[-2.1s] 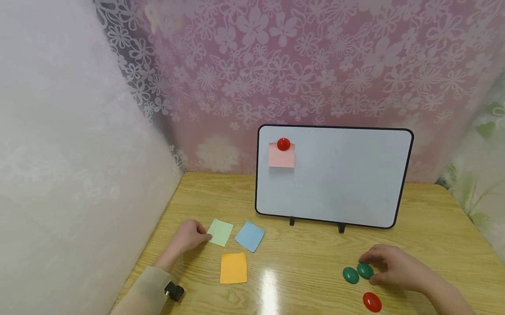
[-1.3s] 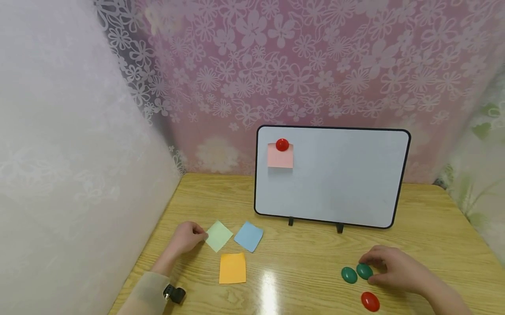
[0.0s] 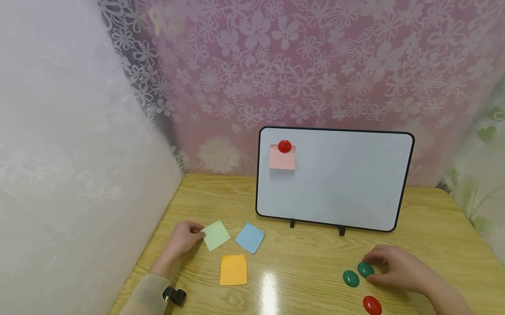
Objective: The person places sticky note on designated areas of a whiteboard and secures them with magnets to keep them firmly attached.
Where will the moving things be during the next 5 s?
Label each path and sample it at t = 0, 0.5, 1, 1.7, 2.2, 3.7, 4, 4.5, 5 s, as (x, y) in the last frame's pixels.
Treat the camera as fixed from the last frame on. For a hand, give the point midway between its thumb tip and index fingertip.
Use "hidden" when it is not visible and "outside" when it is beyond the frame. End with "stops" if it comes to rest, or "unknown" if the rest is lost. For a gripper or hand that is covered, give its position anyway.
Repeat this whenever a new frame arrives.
light green sticky note: (215, 235) (215, 235) (212, 235) (218, 230) (225, 225) (282, 225) (293, 220) (308, 213) (312, 206)
round green magnet: (366, 270) (367, 265) (367, 262) (362, 258) (359, 247) (353, 227) (350, 222) (351, 216) (349, 210)
left hand: (210, 232) (209, 229) (210, 224) (215, 219) (223, 214) (279, 210) (290, 205) (304, 199) (309, 193)
right hand: (368, 271) (370, 266) (369, 262) (365, 258) (362, 246) (356, 228) (355, 224) (355, 218) (353, 213)

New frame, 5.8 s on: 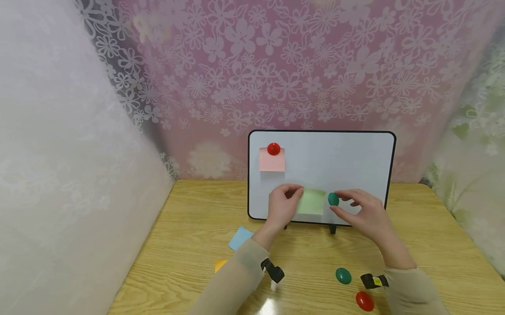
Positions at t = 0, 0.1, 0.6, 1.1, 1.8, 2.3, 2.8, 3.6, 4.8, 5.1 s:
light green sticky note: (311, 202) (311, 201) (313, 203) (312, 204) (318, 185) (317, 179) (319, 174) (321, 163) stops
round green magnet: (334, 199) (333, 199) (334, 201) (333, 202) (334, 182) (329, 176) (328, 172) (328, 160) (326, 151) (325, 150)
left hand: (308, 188) (309, 188) (310, 189) (311, 190) (317, 173) (318, 168) (317, 161) (318, 151) stops
right hand: (339, 202) (338, 202) (339, 203) (338, 205) (339, 185) (334, 178) (333, 174) (333, 161) (331, 152) (331, 151)

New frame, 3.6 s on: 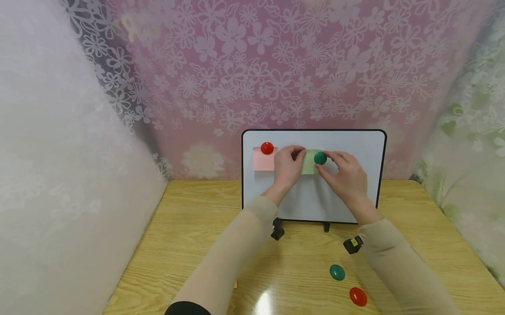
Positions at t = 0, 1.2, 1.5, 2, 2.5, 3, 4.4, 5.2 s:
round green magnet: (320, 158) (318, 149) stops
left hand: (311, 149) (311, 148) (311, 148) (308, 149) (308, 151) (305, 156) (306, 190) (303, 212)
right hand: (326, 160) (323, 150) (323, 149) (322, 151) (321, 151) (320, 157) (319, 182) (315, 198)

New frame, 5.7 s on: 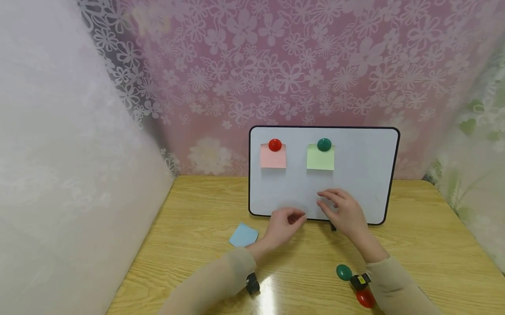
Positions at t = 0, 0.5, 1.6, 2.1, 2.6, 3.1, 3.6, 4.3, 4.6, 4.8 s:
left hand: (311, 216) (307, 226) (268, 230) (253, 229) (244, 225) stops
right hand: (323, 199) (319, 212) (327, 248) (333, 256) (340, 264) (344, 269) stops

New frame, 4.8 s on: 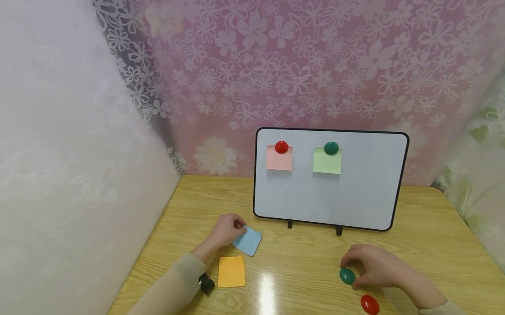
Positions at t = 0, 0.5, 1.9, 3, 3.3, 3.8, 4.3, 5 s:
blue sticky note: (248, 241) (247, 241) (247, 240) (249, 237) (252, 236) (259, 230) (270, 227) (282, 217)
round green magnet: (348, 276) (348, 276) (346, 273) (342, 265) (338, 261) (336, 255) (328, 242) (315, 225)
left hand: (251, 228) (250, 229) (250, 228) (249, 224) (250, 223) (257, 220) (267, 217) (278, 208)
right hand: (350, 277) (351, 278) (350, 274) (345, 266) (341, 262) (338, 256) (331, 244) (319, 228)

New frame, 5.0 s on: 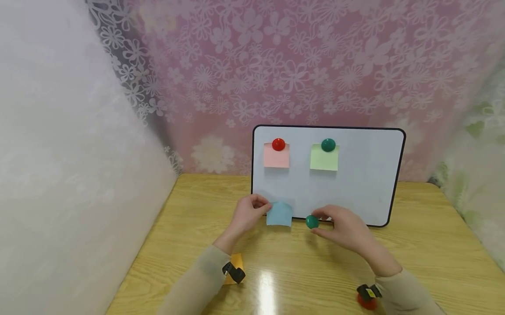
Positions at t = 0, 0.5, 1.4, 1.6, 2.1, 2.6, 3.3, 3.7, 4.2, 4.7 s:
blue sticky note: (279, 214) (280, 213) (281, 210) (279, 208) (278, 205) (276, 204) stops
round green magnet: (312, 222) (307, 215) (297, 209) (293, 208) (288, 200) (284, 194) (280, 192) stops
left hand: (276, 206) (276, 203) (277, 200) (277, 198) (276, 195) (275, 194) (273, 193) stops
right hand: (316, 225) (312, 218) (301, 212) (298, 210) (293, 202) (289, 197) (285, 194) stops

